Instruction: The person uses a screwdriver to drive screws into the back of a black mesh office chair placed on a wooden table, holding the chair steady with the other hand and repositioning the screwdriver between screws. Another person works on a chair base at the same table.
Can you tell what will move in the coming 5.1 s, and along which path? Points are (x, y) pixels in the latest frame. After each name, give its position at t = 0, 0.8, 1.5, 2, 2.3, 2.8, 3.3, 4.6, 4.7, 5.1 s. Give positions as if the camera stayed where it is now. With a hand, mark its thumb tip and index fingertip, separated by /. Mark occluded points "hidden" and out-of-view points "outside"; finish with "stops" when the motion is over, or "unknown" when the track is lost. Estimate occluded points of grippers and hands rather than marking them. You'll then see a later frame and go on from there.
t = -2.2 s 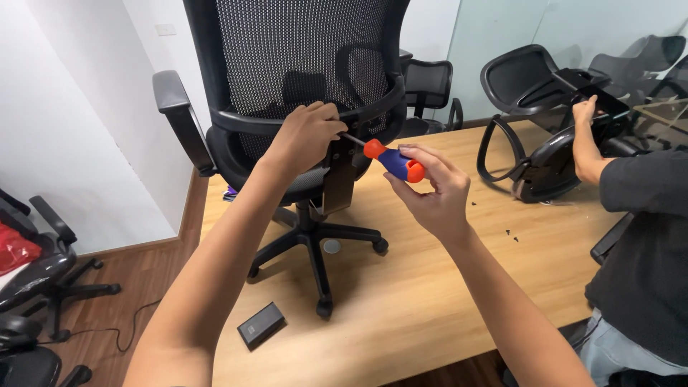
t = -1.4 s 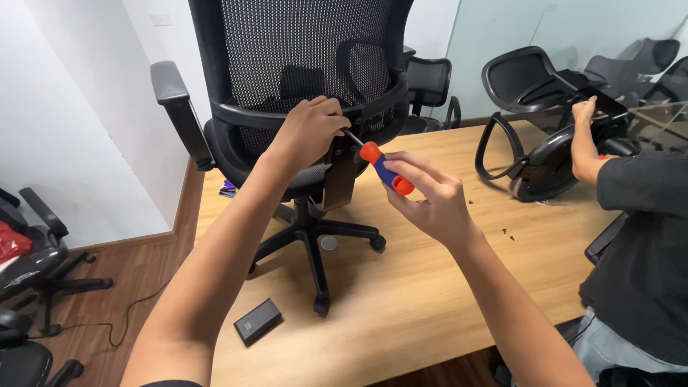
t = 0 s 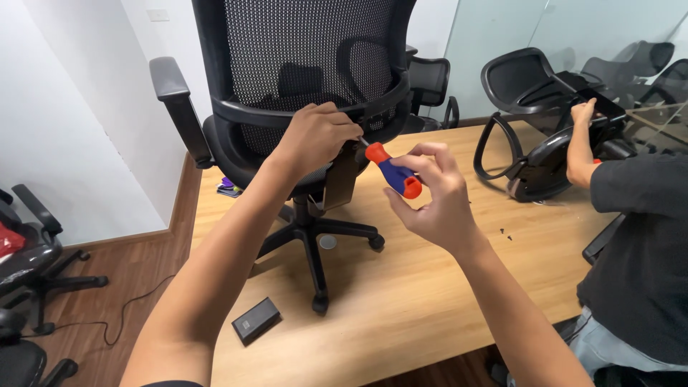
orange and blue screwdriver: (388, 166) (390, 154) (338, 174) (260, 250) (252, 273) (258, 283) (263, 282) (279, 279) stops
black rectangular plastic cover: (257, 321) (257, 321) (257, 321) (257, 321) (257, 321) (257, 321) (252, 310) (231, 316) stops
small black screw: hidden hidden (290, 168) (236, 261) (241, 280) (250, 307) (257, 329) (257, 329) (262, 330) hidden
left hand: (347, 137)/(357, 133) (349, 130)/(355, 115) (288, 175)/(293, 163) (232, 266)/(234, 258) (244, 314)/(247, 309) (266, 342)/(270, 343) (243, 330)/(244, 313) (247, 326)/(242, 316) (266, 334)/(261, 324) (242, 320)/(243, 320)
right hand: (388, 190)/(397, 163) (399, 172)/(400, 161) (356, 186)/(354, 174) (277, 255)/(271, 243) (268, 278)/(260, 265) (271, 289)/(265, 276) (276, 286)/(271, 271) (290, 279)/(292, 267) stops

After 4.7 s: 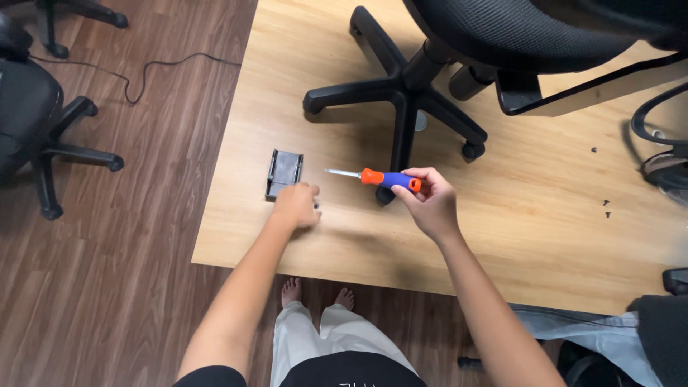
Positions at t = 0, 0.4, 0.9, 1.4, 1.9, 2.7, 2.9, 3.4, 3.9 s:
orange and blue screwdriver: (383, 178) (382, 179) (381, 178) (476, 166) outside outside outside outside outside
left hand: (317, 208)/(314, 194) (296, 179)/(296, 179) (280, 179)/(283, 169) (382, 140)/(380, 137) outside outside outside outside outside
right hand: (396, 187)/(405, 174) (395, 188)/(403, 173) (394, 190)/(404, 172) (491, 186)/(516, 167) outside outside outside outside outside

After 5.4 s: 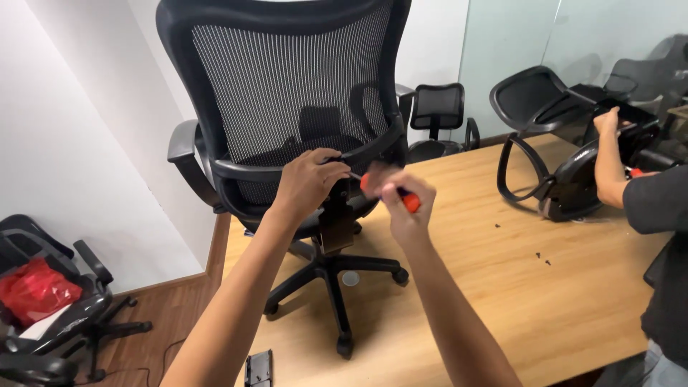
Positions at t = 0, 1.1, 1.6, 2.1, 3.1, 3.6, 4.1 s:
orange and blue screwdriver: (382, 189) (381, 187) (377, 204) (374, 199) (371, 205) (378, 206) (383, 202)
left hand: (344, 174)/(347, 167) (342, 178)/(343, 170) (342, 182)/(348, 177) (345, 179)/(348, 175) (351, 184)/(348, 168) (339, 188)/(324, 166) (339, 186)/(322, 165)
right hand: (382, 184)/(381, 194) (384, 191)/(401, 190) (361, 211)/(387, 221) (359, 205)/(381, 218) (370, 231)/(384, 210) (386, 238)/(388, 224) (389, 221)/(405, 210)

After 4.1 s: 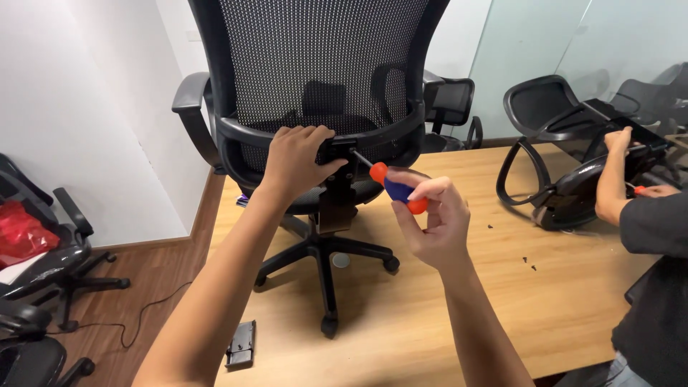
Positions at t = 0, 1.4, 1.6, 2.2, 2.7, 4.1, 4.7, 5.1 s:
orange and blue screwdriver: (390, 183) (377, 191) (377, 196) (379, 195) (378, 192) (383, 198) stops
left hand: (343, 163)/(328, 137) (361, 167)/(386, 175) (370, 163)/(383, 181) (377, 163)/(384, 183) (371, 163)/(383, 181) (375, 171)/(385, 186) (376, 169)/(383, 185) (375, 169)/(388, 175)
right hand: (393, 203)/(411, 194) (380, 214)/(390, 196) (382, 222)/(380, 201) (390, 220)/(383, 202) (378, 215)/(379, 202) (378, 219)/(377, 208) (378, 216)/(382, 199) (368, 211)/(393, 194)

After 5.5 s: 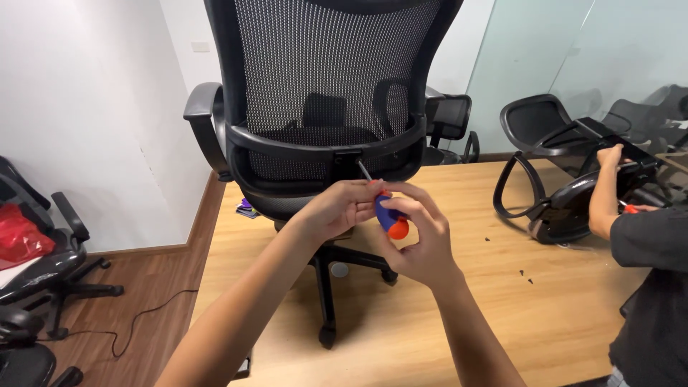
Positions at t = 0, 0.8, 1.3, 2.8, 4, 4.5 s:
orange and blue screwdriver: (386, 207) (390, 202) (379, 206) (392, 217) (388, 187) (388, 188)
left hand: (377, 178)/(386, 190) (378, 177)/(383, 196) (370, 174)/(383, 192) (353, 159)/(371, 166) (347, 171)/(357, 154) (348, 171)/(355, 163)
right hand: (375, 223)/(386, 202) (403, 220)/(391, 212) (366, 223)/(388, 209) (402, 234)/(393, 232) (367, 172)/(364, 160) (366, 170)/(368, 155)

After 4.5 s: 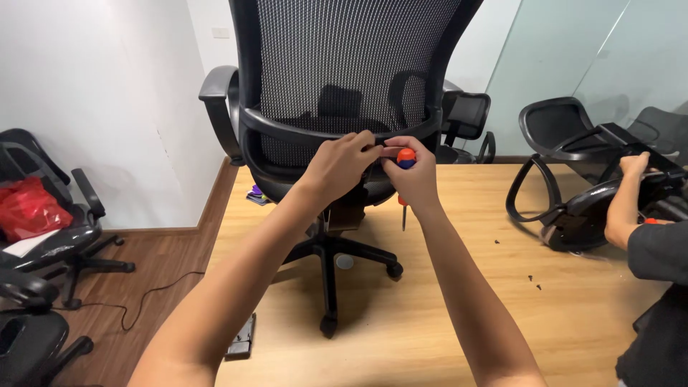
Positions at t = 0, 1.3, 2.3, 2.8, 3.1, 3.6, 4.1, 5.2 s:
orange and blue screwdriver: (405, 178) (398, 174) (402, 176) (387, 177) (336, 192) (231, 260) (221, 258) (260, 226)
small black screw: hidden hidden hidden (352, 156) (297, 182) hidden hidden hidden
left hand: (366, 159)/(374, 151) (377, 161)/(367, 152) (373, 162)/(375, 147) (349, 160)/(346, 156) (292, 188)/(299, 174) (217, 278)/(219, 270) (228, 316)/(225, 317) (244, 267)/(244, 267)
right hand: (384, 159)/(387, 144) (375, 162)/(375, 153) (382, 162)/(378, 145) (361, 163)/(358, 151) (304, 184)/(302, 174) (228, 274)/(213, 262) (221, 276)/(205, 256) (271, 235)/(242, 225)

